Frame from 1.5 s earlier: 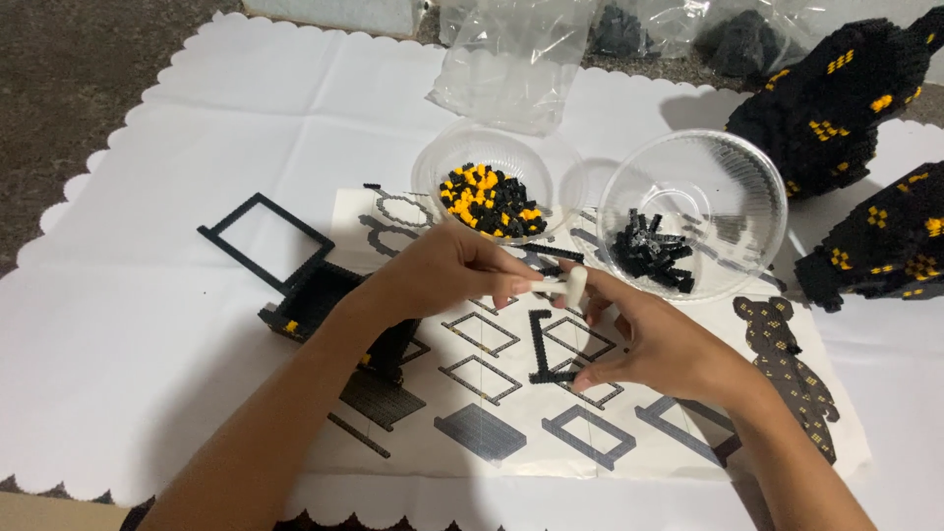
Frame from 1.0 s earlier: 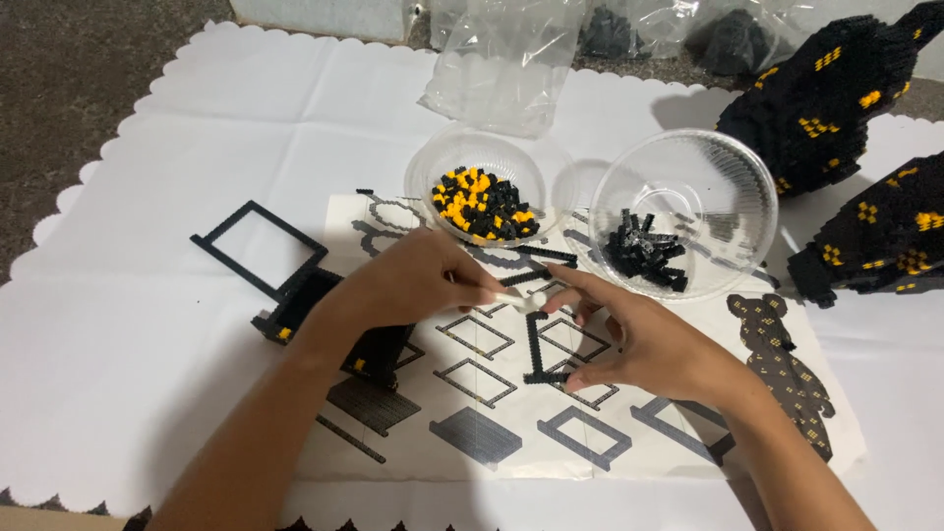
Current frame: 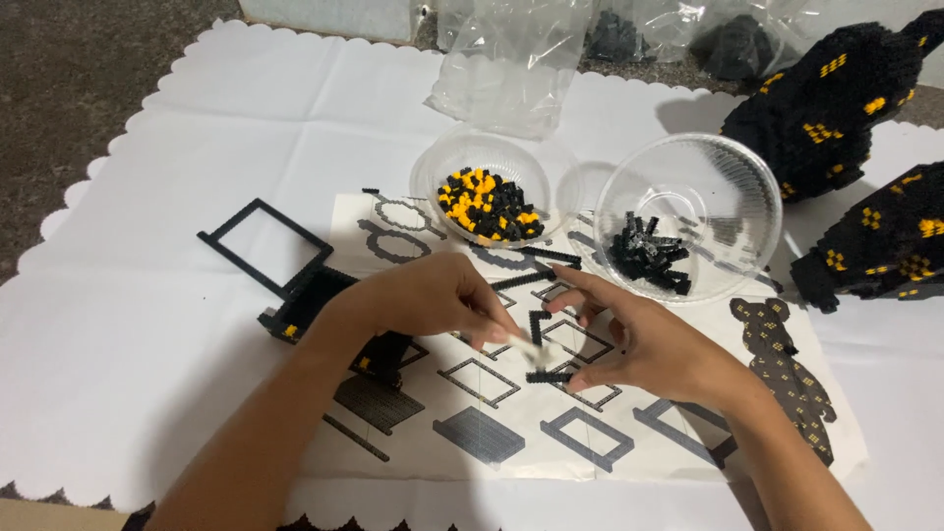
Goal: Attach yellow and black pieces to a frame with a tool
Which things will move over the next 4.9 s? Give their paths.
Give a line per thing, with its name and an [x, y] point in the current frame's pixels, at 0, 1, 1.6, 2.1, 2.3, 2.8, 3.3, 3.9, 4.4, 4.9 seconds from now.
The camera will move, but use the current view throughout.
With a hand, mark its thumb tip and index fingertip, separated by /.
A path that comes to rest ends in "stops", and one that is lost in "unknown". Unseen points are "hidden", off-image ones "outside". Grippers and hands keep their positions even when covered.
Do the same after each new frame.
small white plastic hammer: [529, 351] [504, 269] hidden hidden hidden hidden hidden hidden hidden hidden
partly built black brick frame: [538, 339] [547, 345] [543, 335] [537, 338] [533, 313] [533, 317] [533, 316] [533, 318] [533, 311] [523, 286]
left hand: [504, 337]/[514, 334] [471, 262]/[484, 258] [518, 300]/[522, 293] [531, 293]/[537, 290] [525, 275]/[533, 271] [523, 265]/[538, 267] [519, 266]/[539, 261] [521, 268]/[547, 248] [525, 263]/[547, 253] [521, 239]/[529, 220]
right hand: [567, 390]/[559, 280] [572, 386]/[557, 262] [569, 379]/[553, 260] [576, 336]/[569, 258] [590, 331]/[580, 300] [592, 331]/[585, 336] [590, 332]/[587, 338] [592, 334]/[585, 336] [595, 331]/[587, 330] [614, 291]/[601, 287]

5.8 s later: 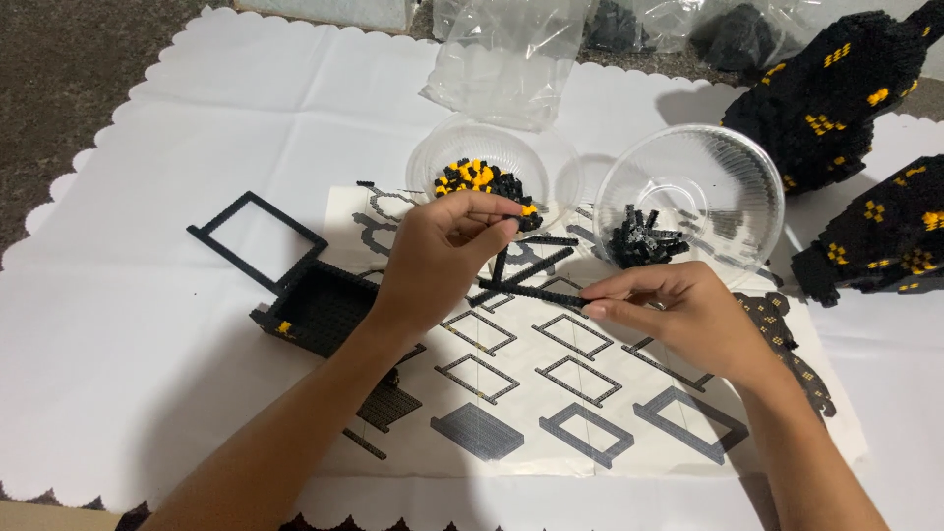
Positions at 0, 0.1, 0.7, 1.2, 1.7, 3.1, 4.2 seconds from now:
left hand: [516, 228]/[518, 216] [512, 223]/[515, 214] [501, 213]/[512, 211] [504, 215]/[514, 211] [500, 219]/[514, 213] [514, 240]/[513, 207] [517, 235]/[525, 215]
right hand: [594, 318]/[584, 299] [597, 315]/[587, 298] [598, 307]/[590, 293] [597, 308]/[590, 293] [597, 306]/[589, 291] [599, 302]/[588, 289] [645, 258]/[627, 253]

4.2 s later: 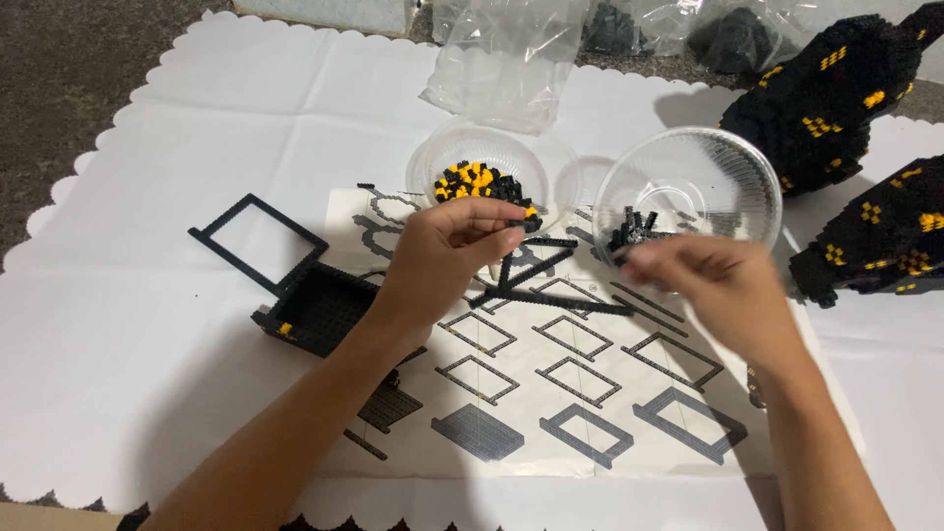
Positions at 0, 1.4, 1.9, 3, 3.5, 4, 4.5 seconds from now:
partly built black brick frame: [513, 288] [530, 329] [535, 330] [550, 338] stops
small black brick: hidden [643, 230] [601, 256] [579, 281] stops
left hand: [518, 235]/[525, 215] [549, 278]/[555, 271] [549, 276]/[561, 273] [559, 270]/[563, 263] stops
right hand: [645, 258]/[627, 254] [647, 240]/[646, 226] [624, 271]/[608, 245] [593, 291]/[585, 267] stops

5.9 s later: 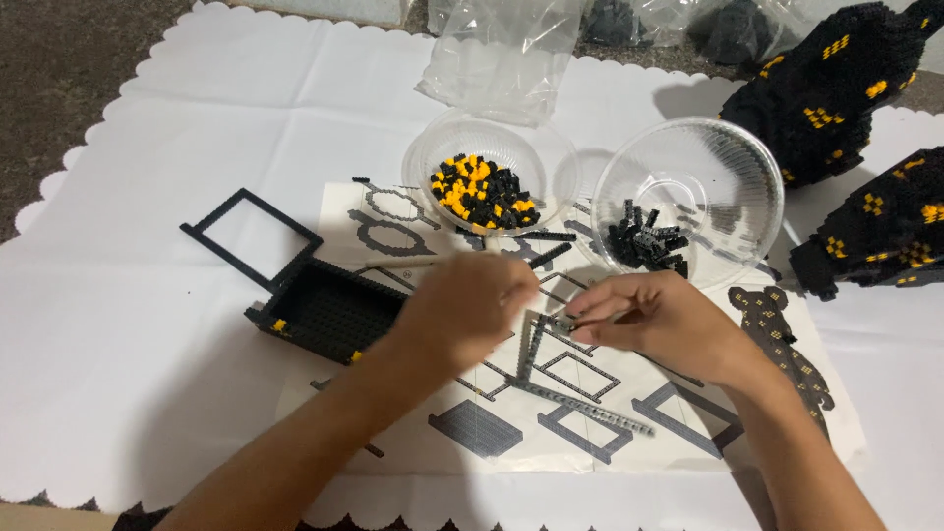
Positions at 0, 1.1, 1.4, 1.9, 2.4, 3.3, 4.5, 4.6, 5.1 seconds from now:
small white plastic hammer: [409, 261] [564, 308] [541, 317] [541, 305] [549, 326] [531, 368] [532, 305] [555, 295] [513, 310]
left hand: [529, 291]/[528, 293] [526, 298]/[533, 313] [520, 314]/[520, 321] [510, 297]/[506, 303] [521, 317]/[532, 312] [515, 361]/[522, 354] [514, 298]/[516, 296] [528, 295]/[534, 287] [496, 305]/[500, 302]
right hand: [584, 339]/[565, 313] [573, 347]/[550, 292] [567, 346]/[546, 292] [569, 347]/[548, 297] [572, 345]/[549, 293] [567, 342]/[545, 296] [571, 329]/[544, 287] stops

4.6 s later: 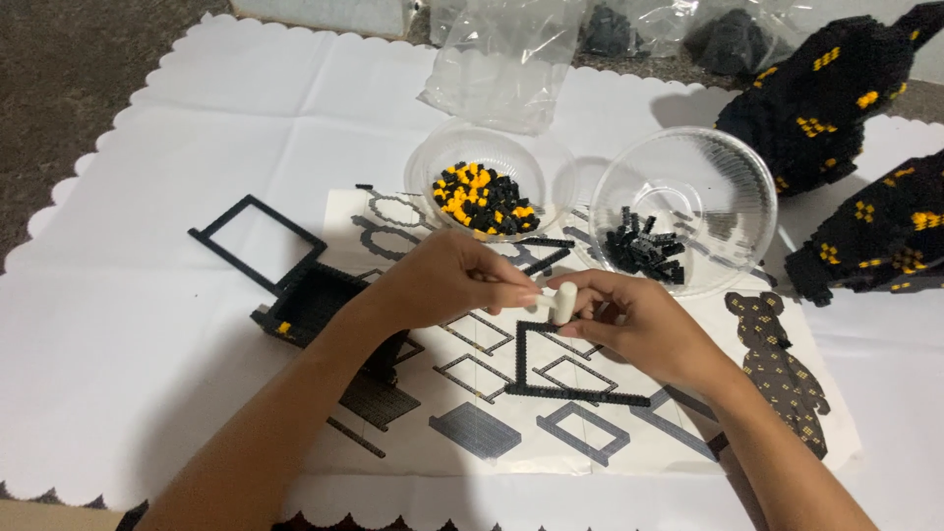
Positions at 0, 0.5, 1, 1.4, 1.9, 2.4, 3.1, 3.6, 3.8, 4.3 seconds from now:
small white plastic hammer: [553, 301] [513, 316] [538, 338] [529, 328] [512, 362] [511, 303] [522, 308] [481, 200] [477, 207] [494, 206]
left hand: [527, 301]/[533, 293] [496, 311]/[500, 309] [514, 331]/[522, 327] [509, 320]/[518, 316] [504, 352]/[510, 348] [498, 295]/[498, 290] [511, 306]/[512, 304] [459, 212]/[464, 198] [449, 215]/[458, 200] [498, 238]/[507, 235]
right hand: [568, 334]/[545, 297] [577, 335]/[545, 293] [573, 333]/[544, 294] [576, 329]/[545, 290] [605, 269]/[591, 238] [585, 284]/[572, 260] [575, 306]/[561, 275] [581, 288]/[572, 268] [584, 290]/[568, 266] [639, 244]/[639, 229]

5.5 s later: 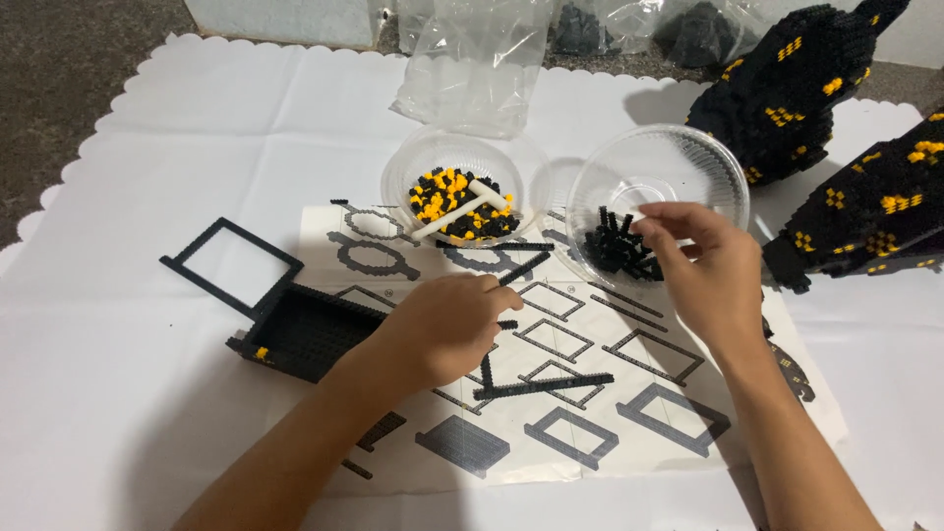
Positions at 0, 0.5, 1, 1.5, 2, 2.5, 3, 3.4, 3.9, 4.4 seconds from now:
small white plastic hammer: [460, 211] [460, 211] [460, 211] [460, 211] [460, 211] [460, 211] [460, 211] [456, 194] [442, 197] [471, 273]
partly built black brick frame: [494, 376] [491, 369] [489, 366] [485, 363] [485, 340] [487, 332] [496, 359] [492, 358] [497, 335] [495, 342]
left hand: [490, 323]/[502, 310] [486, 320]/[497, 307] [489, 319]/[496, 302] [486, 318]/[496, 301] [500, 288]/[508, 276] [481, 280]/[503, 270] [477, 297]/[499, 296] [412, 221]/[413, 202] [387, 185]/[374, 175] [445, 214]/[458, 202]
right hand: [643, 227]/[643, 213] [621, 249]/[618, 233] [613, 258]/[611, 238] [613, 261]/[610, 238] [613, 259]/[610, 237] [620, 255]/[613, 236] [619, 256]/[611, 236] [525, 376]/[510, 276] [523, 373]/[505, 277] [519, 366]/[510, 256]

